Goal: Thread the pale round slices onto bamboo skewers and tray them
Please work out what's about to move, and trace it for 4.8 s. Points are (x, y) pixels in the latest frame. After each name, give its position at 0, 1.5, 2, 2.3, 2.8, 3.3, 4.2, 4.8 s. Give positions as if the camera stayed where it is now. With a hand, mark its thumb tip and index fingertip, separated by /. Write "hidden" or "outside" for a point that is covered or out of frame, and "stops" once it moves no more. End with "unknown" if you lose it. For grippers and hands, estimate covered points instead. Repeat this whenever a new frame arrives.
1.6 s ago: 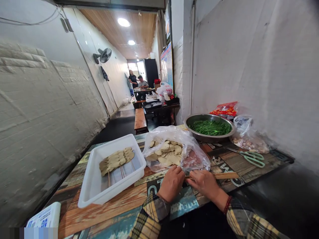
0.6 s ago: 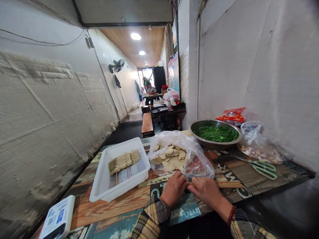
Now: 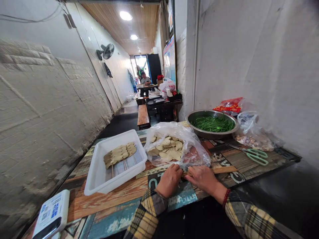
bamboo skewer: hidden hidden hidden (202, 154) (201, 192) (200, 191) (190, 173) (193, 180)
left hand: (182, 176)/(182, 180) (151, 176)/(151, 182) (156, 175)/(156, 183) (172, 185)/(171, 194) (170, 157)/(172, 158) (173, 161)/(174, 153) (171, 158)/(172, 156) (166, 154)/(164, 155)
right hand: (187, 178)/(192, 177) (208, 165)/(210, 164) (201, 178)/(198, 169) (197, 158)/(190, 156) (188, 169)/(184, 173) (188, 170)/(184, 173) (179, 160)/(177, 165) (181, 161)/(177, 157)

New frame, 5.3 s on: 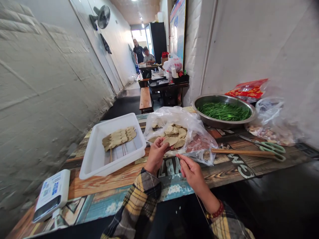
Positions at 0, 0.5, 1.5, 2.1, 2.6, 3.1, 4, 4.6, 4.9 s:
bamboo skewer: (190, 183) (192, 184) (185, 175) (192, 187) (191, 184) (191, 183) (188, 182) (191, 185) (192, 183)
left hand: (171, 143)/(167, 141) (173, 144)/(169, 141) (172, 146)/(169, 144) (173, 145)/(169, 141) (174, 144)/(171, 142) (177, 145)/(173, 142) (175, 145)/(171, 143) stops

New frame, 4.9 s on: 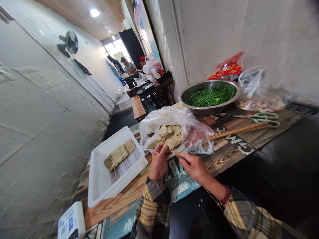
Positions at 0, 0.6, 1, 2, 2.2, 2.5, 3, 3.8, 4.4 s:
pale round slice: (168, 149) (168, 148) (168, 148) (169, 149) (169, 149) (170, 150) (174, 151) (175, 150) (173, 148)
left hand: (169, 146)/(166, 145) (168, 146)/(167, 147) (170, 146)/(168, 147) (170, 147)/(169, 147) (169, 147)/(170, 147) (170, 147)/(170, 148) (174, 150)/(172, 152) (172, 149)/(177, 150) (173, 147)/(174, 151)
right hand: (181, 160)/(174, 154) (180, 161)/(175, 156) (180, 160)/(175, 155) (181, 159)/(174, 153) (181, 159)/(174, 153) (180, 159)/(175, 154) (179, 158)/(177, 160) (178, 158)/(178, 163) (182, 158)/(180, 162)

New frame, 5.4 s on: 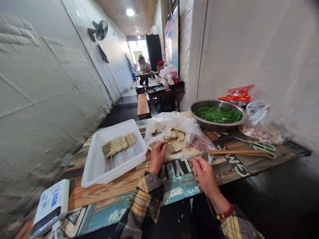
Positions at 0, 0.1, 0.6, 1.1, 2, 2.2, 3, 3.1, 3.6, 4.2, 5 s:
pale round slice: (190, 153) (190, 154) (190, 153) (190, 153) (189, 153) (189, 156) (190, 152) (190, 152) (188, 154) (183, 157) (183, 156)
left hand: (166, 145)/(167, 145) (168, 148)/(169, 147) (169, 150)/(169, 147) (165, 145)/(166, 141) (174, 150)/(174, 150) (174, 151)/(175, 148) (175, 148)/(176, 146) (175, 148)/(176, 147) (175, 143)/(172, 142) (176, 146)/(173, 141) (176, 146)/(175, 141)
right hand: (193, 160)/(190, 162) (192, 160)/(190, 162) (192, 160)/(189, 164) (192, 160)/(189, 162) (190, 160)/(187, 165) (189, 160)/(187, 165) (191, 159)/(188, 162) (191, 159)/(189, 162) (190, 161)/(187, 164) (187, 164)/(183, 165) (186, 163)/(182, 165)

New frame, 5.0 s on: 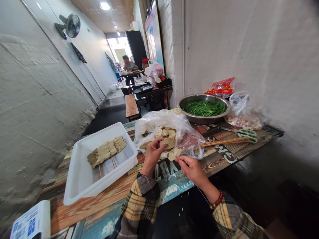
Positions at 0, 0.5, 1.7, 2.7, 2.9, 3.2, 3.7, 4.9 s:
pale round slice: (166, 143) (166, 143) (168, 147) (168, 147) (168, 146) (168, 147) (169, 147) (172, 146)
left hand: (167, 145)/(166, 140) (168, 146)/(167, 142) (167, 144)/(167, 148) (166, 144)/(165, 149) (165, 144)/(165, 148) (165, 144)/(166, 148) (167, 144)/(166, 150) (170, 146)/(171, 150)

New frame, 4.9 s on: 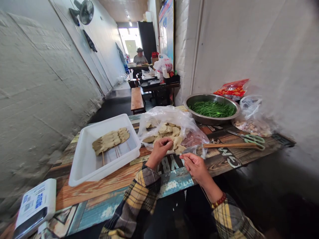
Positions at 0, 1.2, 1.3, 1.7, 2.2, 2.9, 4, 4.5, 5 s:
bamboo skewer: (193, 174) (193, 174) (194, 173) (187, 172) (182, 171) (184, 174) (191, 173) (199, 167) (198, 167)
pale round slice: (180, 150) (180, 148) (181, 148) (175, 148) (171, 148) (173, 148) (180, 150) (194, 147) (192, 148)
pale round slice: (176, 142) (175, 140) (176, 140) (170, 140) (168, 140) (171, 141) (178, 143) (192, 139) (190, 140)
left hand: (174, 142)/(174, 147) (176, 143)/(174, 145) (176, 142)/(174, 145) (164, 135)/(173, 135) (167, 138)/(170, 138) (170, 137)/(172, 137) (178, 141)/(180, 142) (163, 136)/(163, 135) (170, 143)/(169, 140)
right hand: (183, 156)/(179, 158) (184, 155)/(181, 157) (184, 155)/(181, 157) (178, 155)/(175, 158) (173, 155)/(170, 155) (178, 159)/(174, 159) (180, 155)/(177, 158) (194, 153)/(190, 155) (193, 154)/(189, 157)

